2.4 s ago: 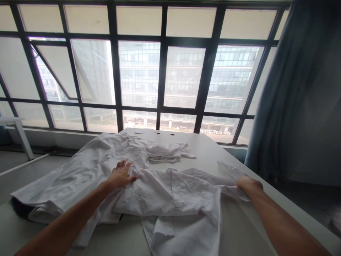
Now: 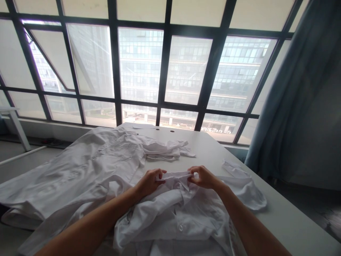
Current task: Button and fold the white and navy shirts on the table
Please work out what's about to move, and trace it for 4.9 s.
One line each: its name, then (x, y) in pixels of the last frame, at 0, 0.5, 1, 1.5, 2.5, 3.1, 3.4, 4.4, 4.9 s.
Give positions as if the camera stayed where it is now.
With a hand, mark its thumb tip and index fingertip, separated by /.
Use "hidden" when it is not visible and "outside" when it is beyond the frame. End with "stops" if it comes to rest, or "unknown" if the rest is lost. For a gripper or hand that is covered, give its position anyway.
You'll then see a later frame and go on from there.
white button-up shirt: (178, 217) (179, 215) (175, 218) (167, 176) (170, 176) (167, 177) (168, 178) (169, 194) (169, 209)
left hand: (164, 181)/(160, 180) (162, 182)/(159, 172) (135, 182)/(131, 178) (152, 135)/(153, 129) (139, 182)/(143, 182) (132, 199)/(133, 198) (133, 192)/(131, 197) (137, 250)/(155, 205) (138, 213)/(145, 191)
right hand: (189, 178)/(190, 180) (192, 167)/(188, 158) (194, 180)/(187, 168) (180, 148)/(180, 141) (191, 211)/(191, 203) (185, 215)/(174, 194) (188, 222)/(184, 218) (201, 223)/(195, 193) (202, 204)/(199, 191)

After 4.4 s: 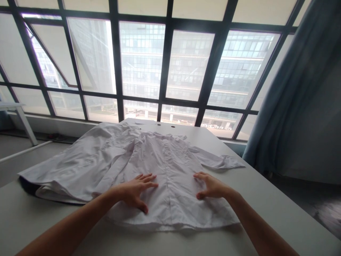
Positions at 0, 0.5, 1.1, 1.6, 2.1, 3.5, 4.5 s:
white button-up shirt: (170, 178) (171, 190) (170, 198) (171, 196) (171, 195) (171, 200) (171, 199)
left hand: (146, 217)/(159, 186) (145, 192)/(150, 176) (160, 179)/(158, 177) (167, 165)/(168, 167) (170, 167)/(167, 168) (173, 162)/(170, 168) (170, 162)/(169, 162)
right hand: (198, 200)/(193, 178) (198, 186)/(197, 177) (183, 177)/(187, 178) (171, 168)/(174, 170) (170, 165)/(171, 166) (170, 165)/(170, 167) (173, 163)/(173, 166)

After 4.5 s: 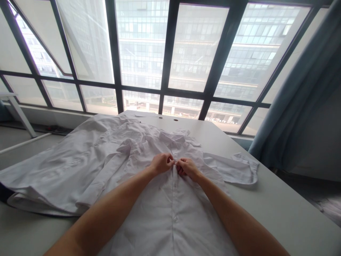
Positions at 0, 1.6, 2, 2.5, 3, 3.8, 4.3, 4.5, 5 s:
white button-up shirt: (174, 206) (173, 197) (173, 195) (173, 195) (174, 195) (173, 195) (173, 191) (172, 190) (177, 190)
left hand: (173, 162)/(172, 162) (178, 156)/(174, 157) (176, 151)/(174, 156) (176, 152)/(176, 155) (179, 150)/(175, 155) (175, 150)/(175, 153) (170, 154)/(167, 148) (161, 153)/(161, 146) (132, 148)/(129, 147)
right hand: (176, 164)/(177, 167) (179, 152)/(177, 153) (177, 152)/(176, 152) (176, 152)/(175, 152) (175, 153)/(174, 152) (175, 152)/(174, 154) (194, 151)/(195, 149) (215, 156)/(214, 155) (207, 159)/(205, 154)

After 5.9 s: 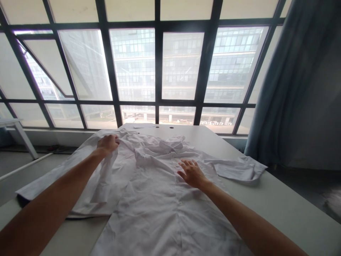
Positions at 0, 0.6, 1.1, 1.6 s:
white button-up shirt: (173, 203) (176, 206) (177, 209) (178, 209)
left hand: (119, 143)/(120, 142) (157, 173)/(160, 161) (175, 183)/(180, 168) (169, 180)/(174, 168)
right hand: (179, 171)/(178, 163) (183, 177)/(181, 175) (181, 182)/(178, 173) (200, 182)/(194, 177)

